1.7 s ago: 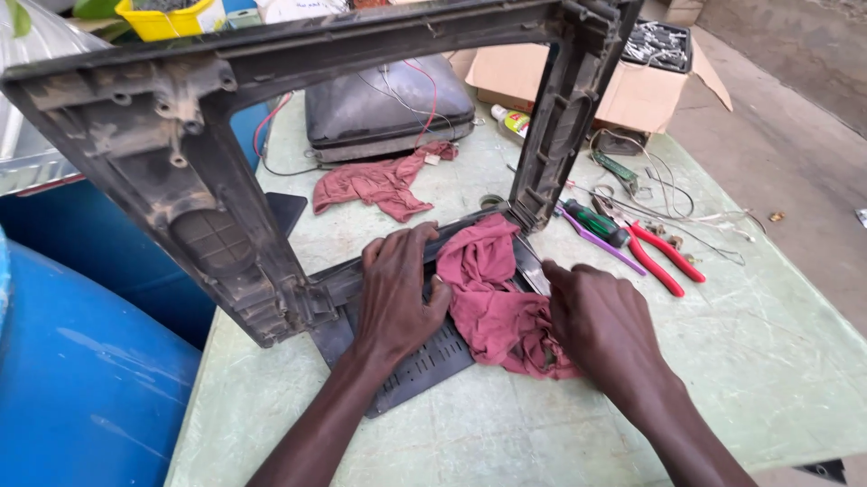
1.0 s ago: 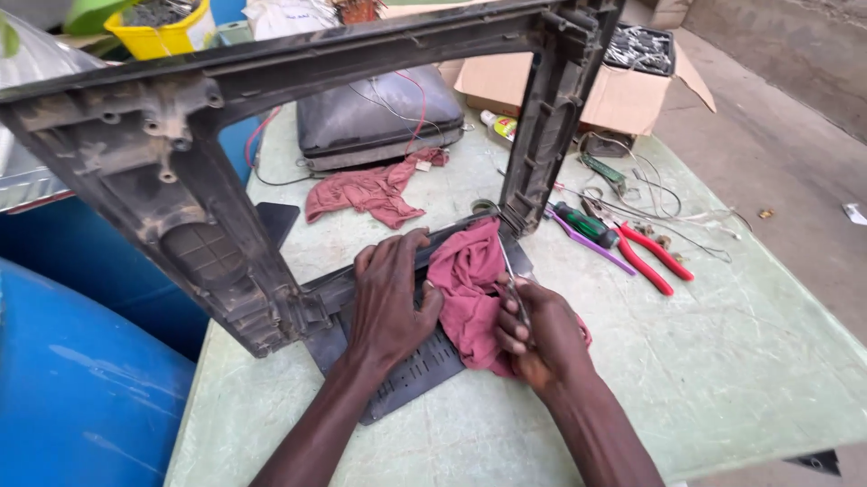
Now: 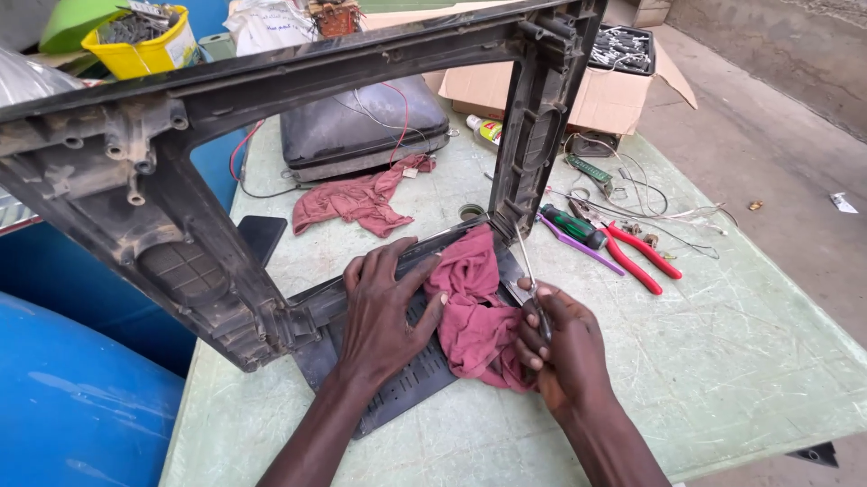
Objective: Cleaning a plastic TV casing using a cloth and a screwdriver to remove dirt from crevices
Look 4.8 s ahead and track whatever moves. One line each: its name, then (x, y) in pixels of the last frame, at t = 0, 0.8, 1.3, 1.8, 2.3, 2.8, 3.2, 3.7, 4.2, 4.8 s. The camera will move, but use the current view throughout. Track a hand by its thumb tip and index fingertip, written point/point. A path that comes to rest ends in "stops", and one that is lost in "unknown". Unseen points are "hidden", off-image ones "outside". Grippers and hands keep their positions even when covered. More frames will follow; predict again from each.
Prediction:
large maroon cloth: (477, 311) (474, 308) (473, 304) (489, 308) (493, 317) (502, 304) (521, 272) (542, 296) (509, 259) (516, 262)
clear-handled screwdriver: (532, 287) (512, 321) (509, 300) (542, 270) (530, 244) (544, 229) (572, 170) (562, 229) (538, 225) (544, 233)
left hand: (442, 296)/(441, 260) (431, 290)/(437, 272) (431, 297)/(437, 286) (437, 296)/(429, 260) (432, 293)/(425, 260) stops
right hand: (535, 297)/(513, 288) (518, 322)/(490, 316) (515, 303)/(493, 292) (538, 287)/(530, 262) (553, 275)/(536, 257) (554, 259)/(536, 231) (579, 208)/(562, 175) (576, 242)/(556, 217) (543, 241)/(519, 226) (551, 238)/(532, 230)

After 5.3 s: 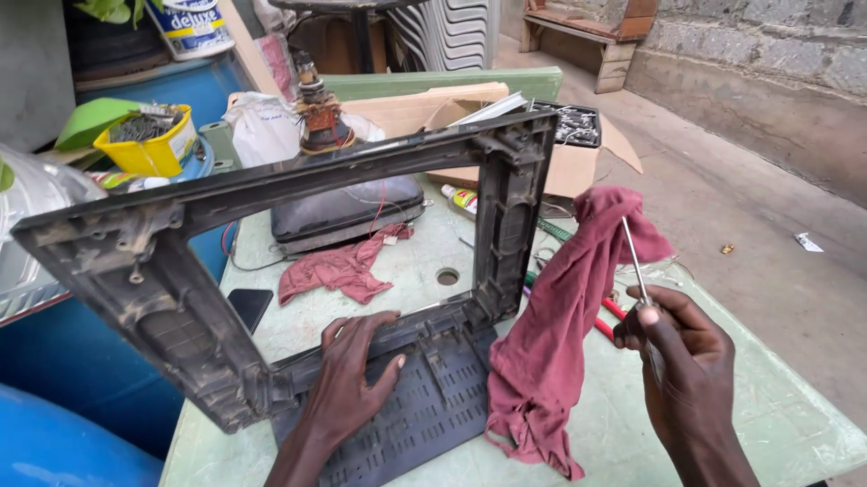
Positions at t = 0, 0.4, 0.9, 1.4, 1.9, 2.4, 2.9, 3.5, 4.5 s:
black plastic TV casing: (406, 345) (367, 351) (391, 340) (395, 334) (390, 340) (395, 334) stops
large maroon cloth: (558, 325) (606, 314) (576, 309) (559, 327) (566, 341) (571, 344) (583, 348) (577, 325) (566, 344)
clear-handled screwdriver: (643, 298) (650, 284) (587, 286) (568, 293) (610, 340) (597, 249) (622, 291) (580, 341) (598, 326)
left hand: (400, 356)/(399, 320) (488, 250)/(440, 197) (500, 198)/(487, 181) (509, 207)/(479, 189) (511, 225)/(494, 199) (507, 245)/(474, 212) (524, 265)/(527, 247) (551, 288)/(555, 270) (513, 234)/(500, 220)
right hand: (642, 310)/(632, 293) (654, 294)/(643, 278) (579, 292)/(576, 257) (566, 304)/(563, 278) (608, 348)/(598, 327) (562, 258)/(558, 254) (605, 310)/(590, 278) (571, 352)/(565, 340) (605, 339)/(593, 325)

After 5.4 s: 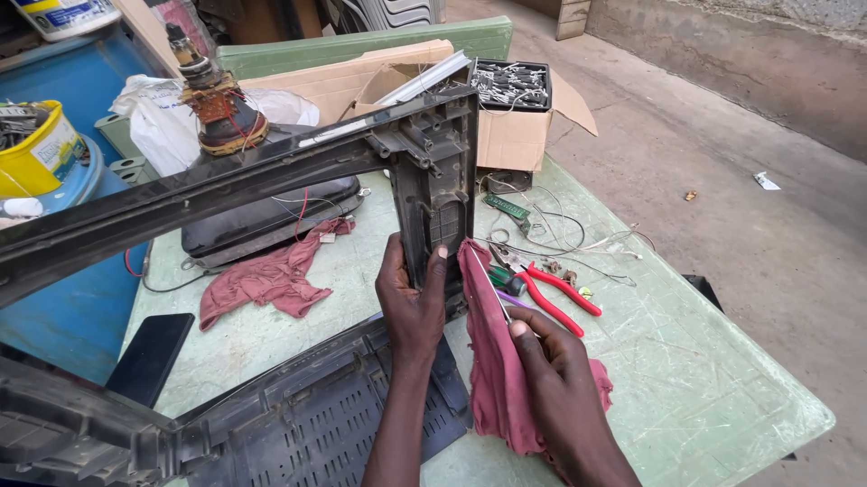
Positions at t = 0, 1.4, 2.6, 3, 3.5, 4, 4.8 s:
black plastic TV casing: (305, 379) (306, 388) (298, 384) (296, 393) (290, 393) (294, 391) (301, 385)
large maroon cloth: (501, 358) (518, 353) (511, 343) (546, 374) (506, 348) (488, 344) (516, 346)
clear-handled screwdriver: (505, 314) (515, 293) (512, 283) (534, 268) (511, 274) (499, 292) (521, 291)
left hand: (440, 254)/(407, 226) (439, 257)/(404, 234) (443, 251)/(436, 234) stops
right hand: (515, 319)/(484, 313) (525, 305)/(503, 303) (518, 301)/(509, 269) (539, 290)/(528, 256) (518, 289)/(506, 283) (505, 305)/(494, 293) (517, 309)/(520, 274)

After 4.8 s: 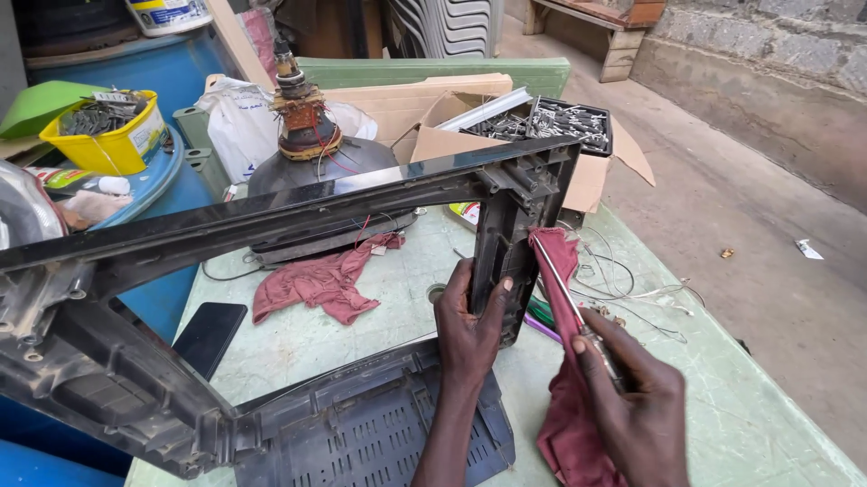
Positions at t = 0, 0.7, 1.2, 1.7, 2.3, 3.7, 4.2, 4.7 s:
black plastic TV casing: (352, 386) (352, 392) (348, 395) (348, 394) (359, 376) (372, 374) (376, 389) (378, 396)
large maroon cloth: (572, 379) (644, 418) (622, 458) (545, 465) (558, 468) (579, 481) (558, 460) (573, 453)
clear-handled screwdriver: (583, 325) (597, 276) (580, 308) (538, 341) (575, 392) (497, 450) (481, 394) (525, 372)
left hand: (505, 277)/(502, 264) (511, 282)/(507, 272) (507, 283)/(504, 274) (499, 289)/(506, 265) (521, 395)/(498, 399) (182, 412)/(152, 382) (156, 446)/(164, 416) outside
right hand: (578, 342)/(583, 308) (626, 315)/(607, 277) (593, 337)/(587, 302) (547, 362)/(528, 356) (576, 413)/(568, 410) outside/(504, 469) outside/(545, 453) outside/(579, 460)

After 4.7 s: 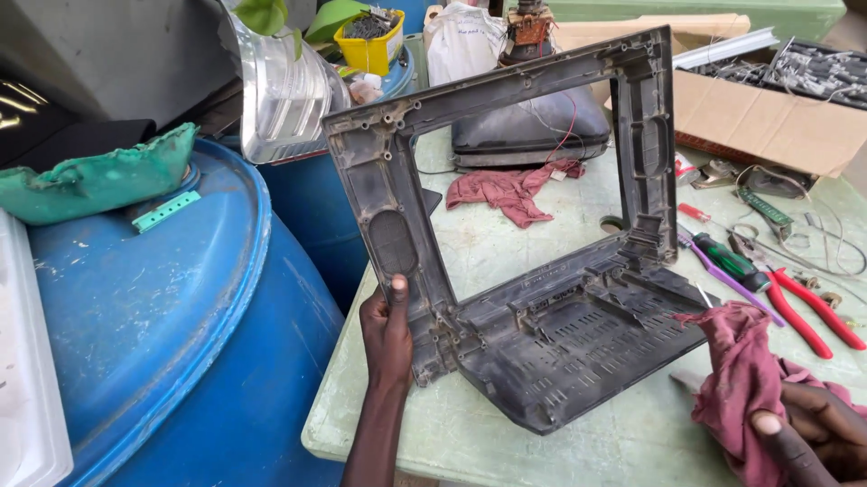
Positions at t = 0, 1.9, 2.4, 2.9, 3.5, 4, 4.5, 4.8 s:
black plastic TV casing: (545, 291) hidden hidden (524, 255) (527, 248) (525, 250) (527, 248) (537, 251)
large maroon cloth: (745, 379) (603, 165) (863, 205) (829, 332) (836, 348) (836, 348) (836, 348) (824, 336)
clear-handled screwdriver: (707, 300) (545, 130) (649, 178) (770, 232) (768, 294) (662, 308) (674, 309) (811, 274)
right hand: (754, 417)/(746, 393) (600, 179)/(599, 191) outside (770, 267)/(763, 239) (745, 297)/(727, 286) (651, 327)/(654, 292) (679, 328)/(656, 284) (785, 290)/(784, 273)

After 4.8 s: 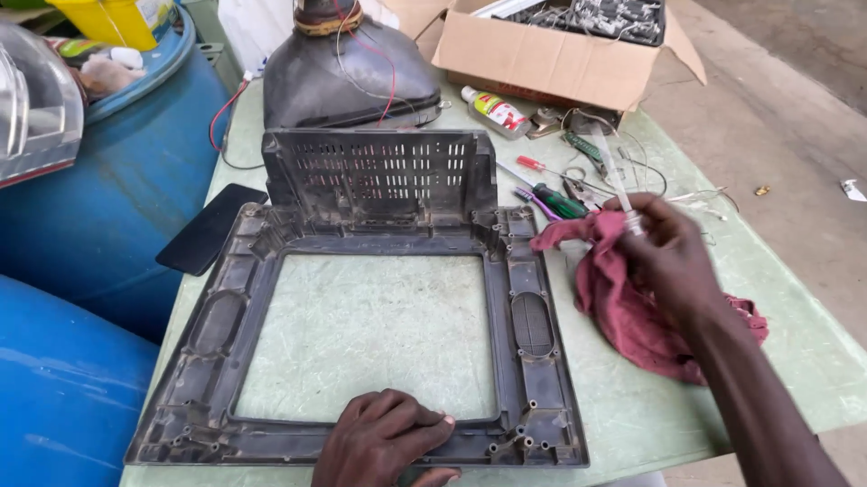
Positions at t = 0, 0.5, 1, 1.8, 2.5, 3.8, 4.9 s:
black plastic TV casing: (383, 235) (379, 236) (360, 224) (351, 230) (347, 229) (340, 230) (339, 227)
large maroon cloth: (634, 304) (652, 321) (622, 347) (630, 340) (636, 335) (642, 327) (633, 323)
clear-handled screwdriver: (627, 210) (566, 267) (621, 311) (557, 357) (589, 352) (605, 354) (608, 377)
left hand: (458, 468)/(455, 425) (461, 465)/(449, 424) (458, 425)/(449, 388) (456, 428)/(449, 394) (455, 426)/(449, 387) (454, 421)/(449, 383) (502, 298)/(517, 289)
right hand: (609, 229)/(606, 213) (566, 292)/(543, 277) (599, 329)/(594, 281) (592, 390)/(562, 368) (612, 390)/(588, 350) (618, 360)/(587, 330) (612, 395)/(587, 356)

